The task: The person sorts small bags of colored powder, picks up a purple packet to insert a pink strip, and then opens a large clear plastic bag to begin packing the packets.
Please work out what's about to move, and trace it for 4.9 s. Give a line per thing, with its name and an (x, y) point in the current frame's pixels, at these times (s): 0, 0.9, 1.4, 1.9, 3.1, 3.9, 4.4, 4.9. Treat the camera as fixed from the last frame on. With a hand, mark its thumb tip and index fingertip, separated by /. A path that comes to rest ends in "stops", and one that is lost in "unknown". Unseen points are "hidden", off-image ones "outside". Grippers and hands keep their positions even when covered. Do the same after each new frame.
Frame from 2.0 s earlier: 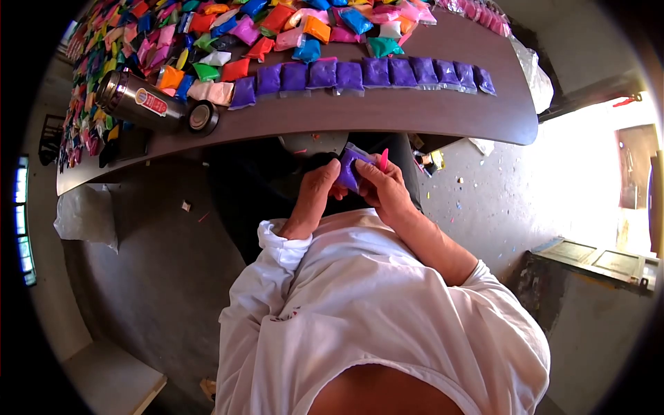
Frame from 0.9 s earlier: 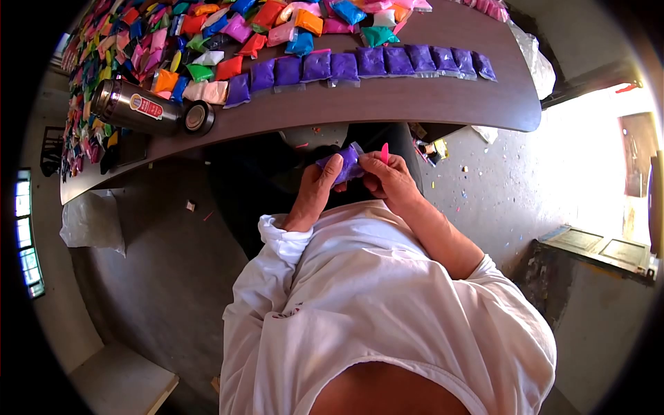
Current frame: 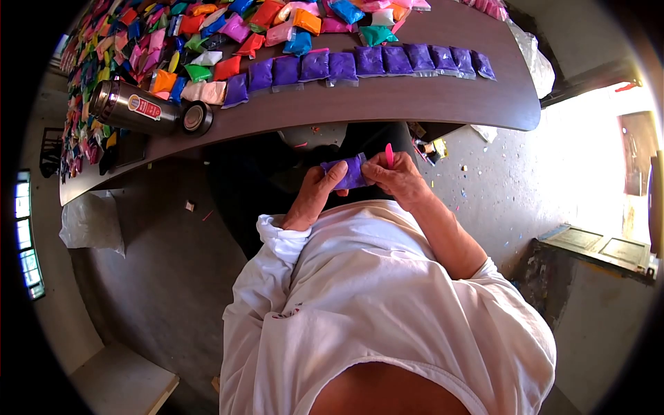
purple powder packet: (348, 172) (339, 175) (339, 173) (331, 166) (335, 167) stops
pink plastic strip tool: (389, 156) (379, 160) (378, 159) (372, 163) (362, 168) (363, 167) (363, 161) (364, 159)
right hand: (365, 167)/(366, 176) (352, 174)/(361, 183) (361, 167)/(362, 181) (373, 165)/(370, 173) (377, 172)/(375, 169) (378, 171)/(375, 172) (377, 168)/(377, 167) (374, 165)/(374, 166)

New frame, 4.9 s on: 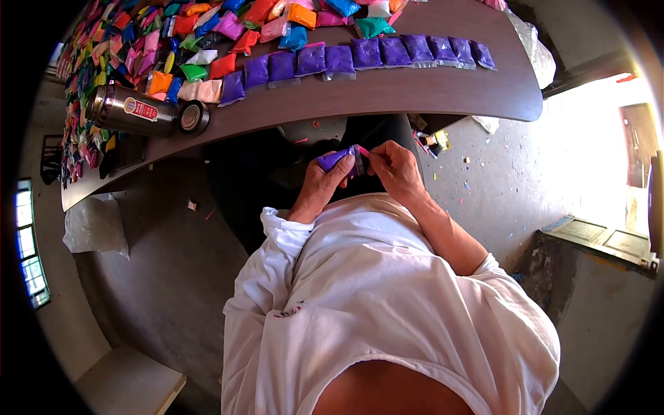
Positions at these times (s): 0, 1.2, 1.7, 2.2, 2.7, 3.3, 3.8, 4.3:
purple powder packet: (338, 161) (341, 163) (341, 163) (341, 163) (341, 165) (349, 160) (358, 165) (365, 161)
pink plastic strip tool: (364, 153) (394, 142) (382, 143) (380, 142) (448, 130) (387, 146) stops
left hand: (351, 157)/(351, 169) (353, 158)/(351, 173) (355, 161)/(355, 171) (355, 161)/(355, 171) (353, 160)/(351, 177) (345, 159)/(355, 171) (364, 166)/(366, 173) (367, 173)/(366, 178)
right hand: (375, 159)/(374, 159) (387, 145)/(389, 157) (369, 149)/(367, 154) (371, 146)/(368, 153) (438, 125)/(427, 133) (367, 150)/(366, 158) (362, 155)/(363, 161) (361, 156)/(359, 159)

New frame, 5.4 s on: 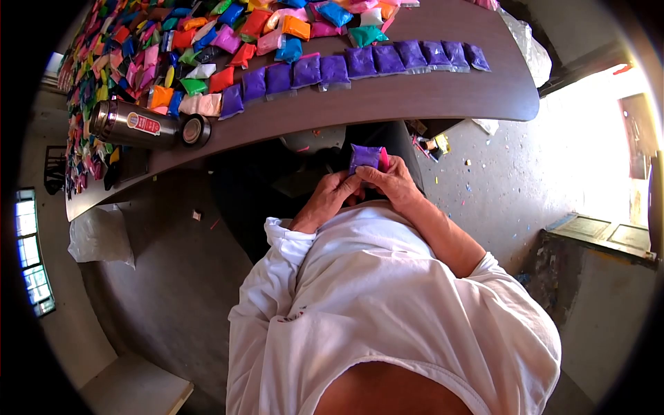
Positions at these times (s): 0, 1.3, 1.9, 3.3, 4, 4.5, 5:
purple powder packet: (365, 160) (365, 160) (363, 161) (495, 60) stops
pink plastic strip tool: (384, 159) (387, 155) (383, 162) (510, 57) (497, 53) (490, 52) (467, 46)
left hand: (360, 175)/(362, 188) (358, 176)/(358, 194) (362, 177)/(362, 193) (340, 168)/(339, 188) (332, 166)/(332, 183) stops
right hand: (361, 170)/(360, 173) (367, 163)/(362, 170) (364, 168)/(362, 171) (497, 59)/(502, 65) (484, 57)/(495, 49) (481, 59)/(488, 48) (457, 48)/(463, 41)

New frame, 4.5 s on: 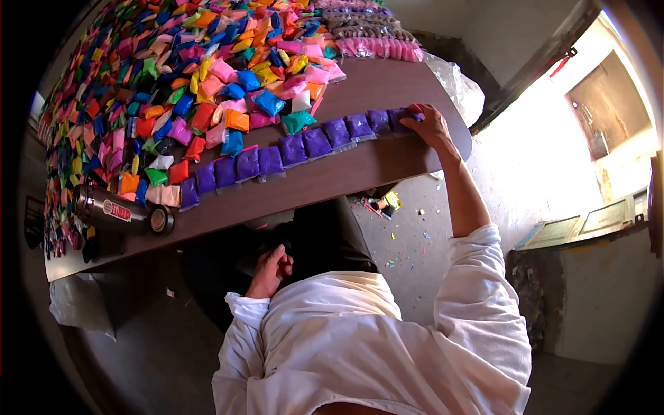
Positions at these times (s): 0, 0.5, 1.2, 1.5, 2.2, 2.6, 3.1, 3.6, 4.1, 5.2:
pink plastic strip tool: (414, 109) (388, 112) (343, 122) (331, 126) (279, 143) (234, 154) (202, 180) (317, 74) (346, 96) (346, 96)
left hand: (280, 246)/(282, 260) (279, 246)/(282, 260) (277, 246)/(281, 260) (277, 245)/(281, 259) (274, 247)/(278, 260) (270, 250)/(276, 262) (267, 252)/(273, 265) (272, 250)/(274, 259) (283, 249)/(286, 259) (277, 251)/(281, 262)
right hand: (404, 120)/(412, 105) (377, 118)/(384, 108) (329, 133)/(337, 120) (321, 141)/(326, 122) (269, 161)/(275, 145) (232, 165)/(230, 151) (199, 188)/(194, 172) (305, 80)/(316, 72) (392, 71)/(395, 69) (447, 81)/(454, 87)

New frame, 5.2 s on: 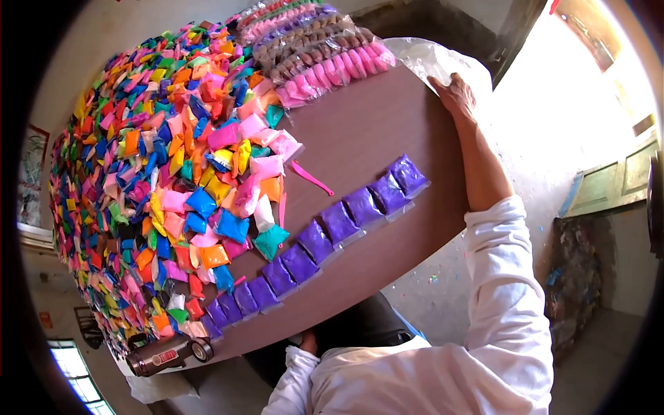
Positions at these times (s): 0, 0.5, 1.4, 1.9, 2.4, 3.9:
large clear plastic bag: (436, 64) (438, 67) (443, 146) (320, 352) (345, 377) (323, 375)
left hand: (311, 327)/(317, 335) (311, 323)/(318, 330) (308, 310)/(312, 311) (297, 360)/(302, 360) (291, 390)/(289, 376) (285, 377)/(300, 378)
right hand: (438, 81)/(449, 83) (438, 91)/(441, 89) (497, 134)/(482, 127) (344, 332)/(344, 324) (322, 353)/(329, 346) (321, 406)/(310, 399)

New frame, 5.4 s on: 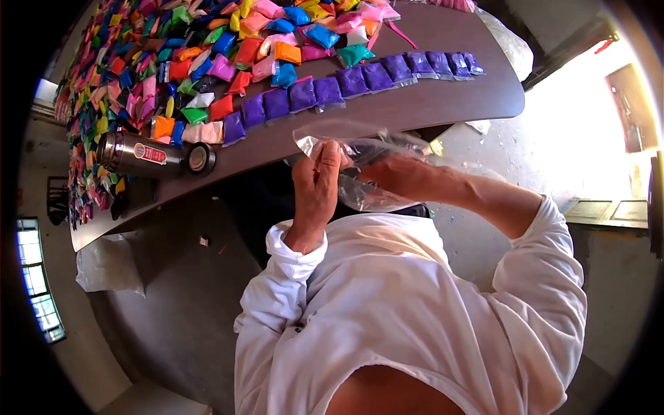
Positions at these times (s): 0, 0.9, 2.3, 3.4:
large clear plastic bag: (379, 166) (389, 169) (370, 127) (378, 131)
left hand: (334, 145)/(345, 158) (345, 157)/(355, 167) (299, 127)/(316, 144) (302, 129)/(315, 141)
right hand: (370, 193)/(362, 181) (383, 195)/(363, 173) (398, 143)/(391, 129) (478, 70)/(472, 49)

